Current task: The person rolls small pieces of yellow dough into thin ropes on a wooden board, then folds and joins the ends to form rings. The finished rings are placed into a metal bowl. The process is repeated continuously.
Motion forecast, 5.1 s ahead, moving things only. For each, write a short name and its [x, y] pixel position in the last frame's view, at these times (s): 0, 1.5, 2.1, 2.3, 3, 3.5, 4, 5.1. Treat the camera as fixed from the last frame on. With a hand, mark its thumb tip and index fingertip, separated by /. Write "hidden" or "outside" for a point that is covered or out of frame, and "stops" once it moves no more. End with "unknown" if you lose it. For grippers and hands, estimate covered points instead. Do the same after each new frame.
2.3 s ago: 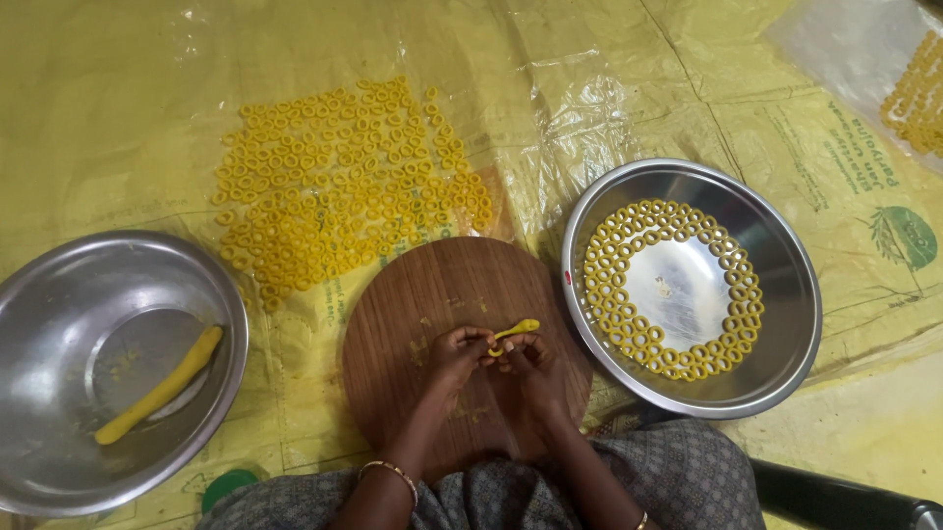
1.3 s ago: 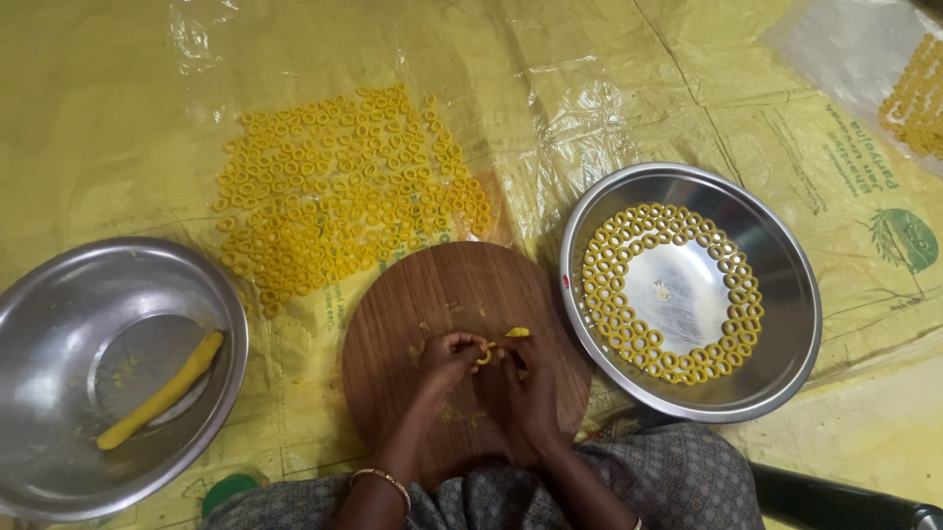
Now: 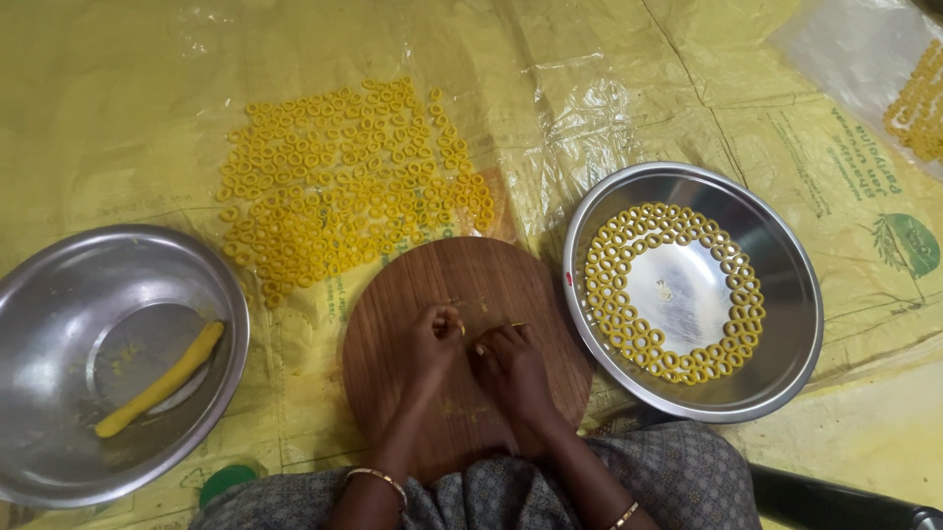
yellow dough ring: [458, 328] [484, 341] [484, 342] [483, 340] [484, 344] [478, 335] [485, 332] [505, 328]
left hand: [462, 325]/[458, 320] [479, 328]/[484, 323] [480, 332]/[481, 323] [474, 323]/[481, 322] [484, 334]/[482, 333] [472, 319]/[474, 320] [482, 329]/[481, 325] [486, 334]/[486, 320]
right hand: [483, 352]/[480, 344] [498, 332]/[491, 327] [500, 331]/[493, 327] [500, 330]/[494, 326] [497, 335]/[493, 329] [494, 339]/[488, 334] [497, 331]/[488, 325] [514, 331]/[516, 324]

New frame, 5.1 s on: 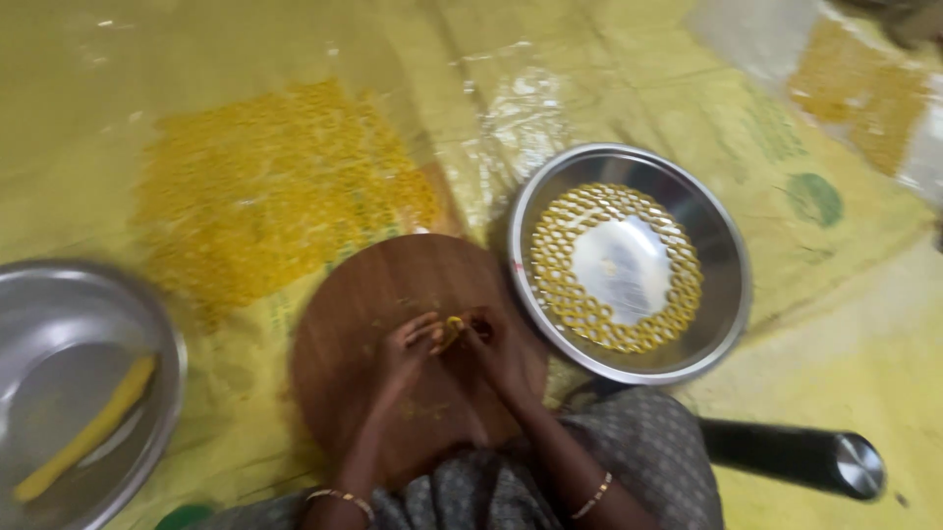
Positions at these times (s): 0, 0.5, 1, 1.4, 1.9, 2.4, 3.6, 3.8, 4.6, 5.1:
thin yellow dough rope: [475, 325] [475, 325] [475, 325] [475, 325] [475, 325] [475, 325] [418, 344] [410, 345] [389, 331] [396, 335]
yellow dough ring: [454, 324] [649, 303] hidden hidden hidden hidden hidden hidden hidden hidden
left hand: [435, 332]/[434, 318] [457, 332]/[454, 323] [458, 336]/[456, 326] [463, 333]/[460, 326] [462, 334]/[460, 326] [450, 334]/[452, 325] [397, 353]/[395, 333] [392, 375]/[384, 340] [357, 355]/[350, 340] [365, 347]/[360, 337]
right hand: [462, 325]/[464, 319] [651, 298]/[651, 298] [648, 312]/[647, 311] [650, 310]/[643, 309] [653, 310]/[646, 307] [651, 308]/[645, 306] [434, 368]/[423, 342] [428, 370]/[417, 339] [389, 349]/[390, 303] [394, 362]/[394, 317]

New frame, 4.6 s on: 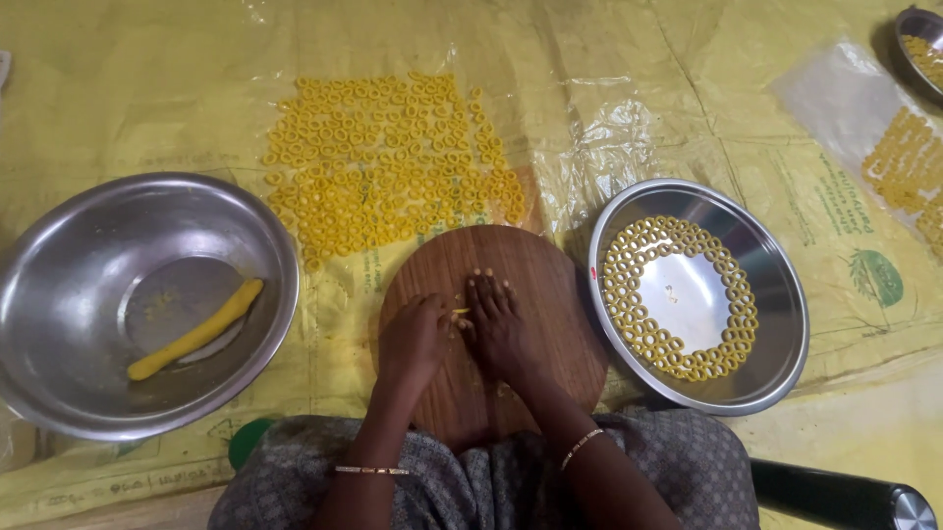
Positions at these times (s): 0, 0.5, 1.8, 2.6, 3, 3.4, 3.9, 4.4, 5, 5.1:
thin yellow dough rope: [461, 311] [466, 316] [470, 317] [481, 329] [479, 322] [480, 310] [481, 314] [484, 314] stops
right hand: [464, 324]/[474, 283] [470, 336]/[476, 295] [480, 332]/[489, 291] [492, 360]/[501, 319] [492, 342]/[501, 303] [491, 322]/[503, 284] [497, 326]/[505, 289] [503, 327]/[512, 288] [508, 322]/[517, 285] [512, 335]/[521, 296]

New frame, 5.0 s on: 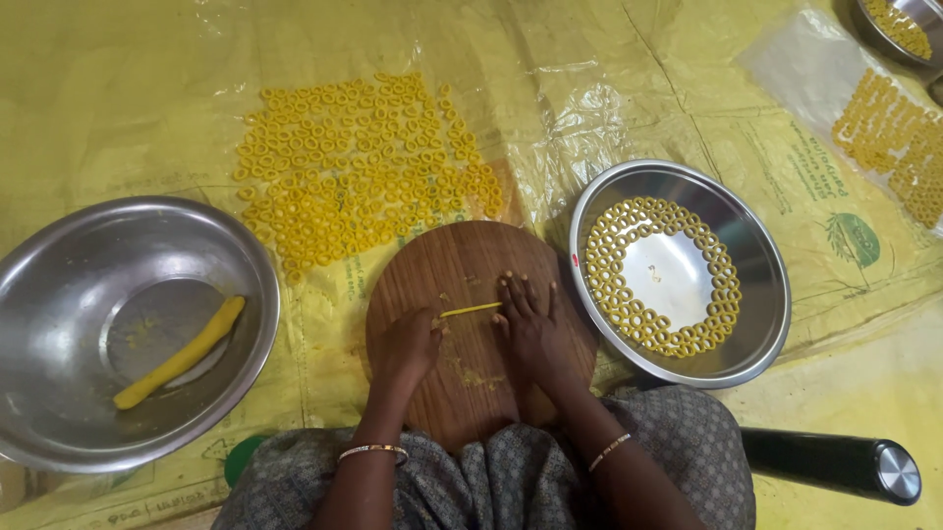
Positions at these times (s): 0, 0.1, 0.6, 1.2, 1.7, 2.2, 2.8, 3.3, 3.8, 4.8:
thin yellow dough rope: [476, 309] [478, 313] [481, 310] [488, 318] [488, 316] [496, 314] [501, 324] [503, 322] [506, 321] [504, 311]
right hand: [497, 317]/[503, 279] [502, 330]/[508, 290] [507, 326]/[513, 287] [518, 341]/[523, 301] [521, 335]/[528, 296] [531, 332]/[538, 294] [536, 347]/[543, 309] [539, 346]/[548, 308] [544, 345]/[554, 308] [566, 314]/[562, 286]

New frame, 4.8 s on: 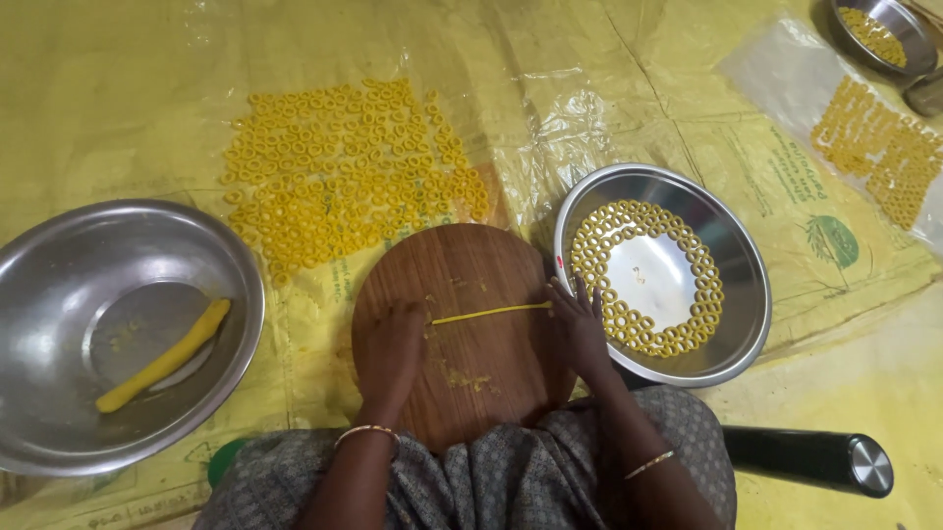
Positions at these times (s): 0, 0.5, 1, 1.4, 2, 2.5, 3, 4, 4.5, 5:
thin yellow dough rope: [492, 311] [513, 310] [507, 306] [509, 308] [527, 309] [537, 306] stops
yellow dough ring: hidden hidden hidden hidden [479, 334] [478, 335] [472, 329] [439, 327] [457, 325] [469, 330]
left hand: [412, 331]/[418, 314] [451, 331]/[448, 322] [466, 316]/[464, 327] [471, 324]/[470, 324] [472, 323]/[475, 325] [476, 327]/[475, 326] [472, 329]/[468, 320] [441, 315]/[439, 317] [459, 318]/[458, 314] [466, 321]/[466, 311]
right hand: [554, 314]/[551, 286] [486, 348]/[479, 335] [476, 341]/[474, 330] [489, 343]/[482, 337] [493, 336]/[486, 328] [502, 330]/[494, 318] [485, 341]/[480, 326] [478, 330]/[482, 324] [478, 324]/[474, 316] [480, 324]/[474, 320]

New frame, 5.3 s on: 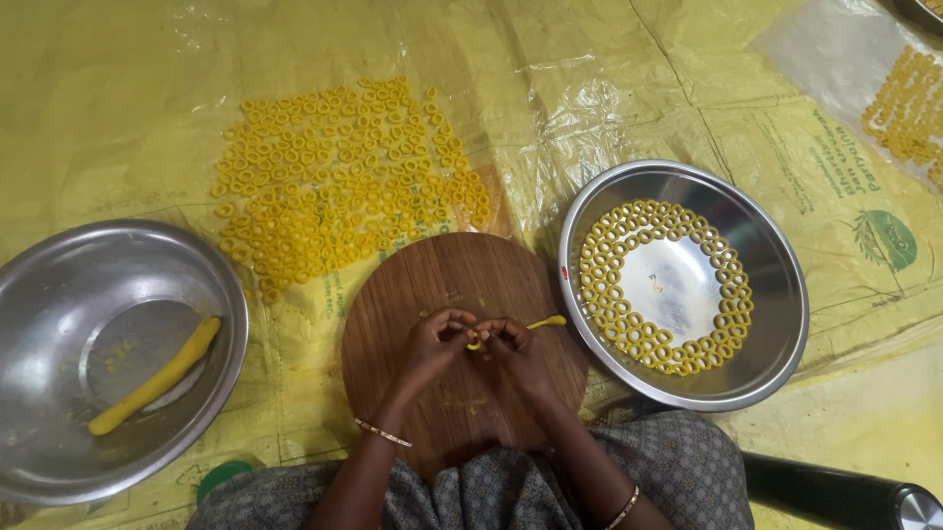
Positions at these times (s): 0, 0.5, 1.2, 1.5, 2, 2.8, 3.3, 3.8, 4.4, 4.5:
yellow dough ring: [474, 342] [478, 343] [476, 331] [480, 330] [474, 325] [486, 326] [561, 296] [672, 329] hidden hidden
left hand: [469, 335]/[471, 323] [473, 335]/[475, 323] [467, 327]/[467, 314] [468, 325]/[470, 315] [469, 323]/[467, 310] [479, 323]/[478, 309] [496, 332]/[483, 303] [494, 337]/[487, 319] [484, 332]/[477, 315] [481, 331]/[473, 314]
right hand: [487, 335]/[478, 330] [488, 334]/[479, 329] [494, 329]/[481, 324] [494, 327]/[482, 324] [597, 357]/[616, 351] [506, 338]/[499, 324] [565, 315]/[575, 299] [677, 327]/[678, 322] [667, 330]/[666, 329] [669, 330]/[668, 328]

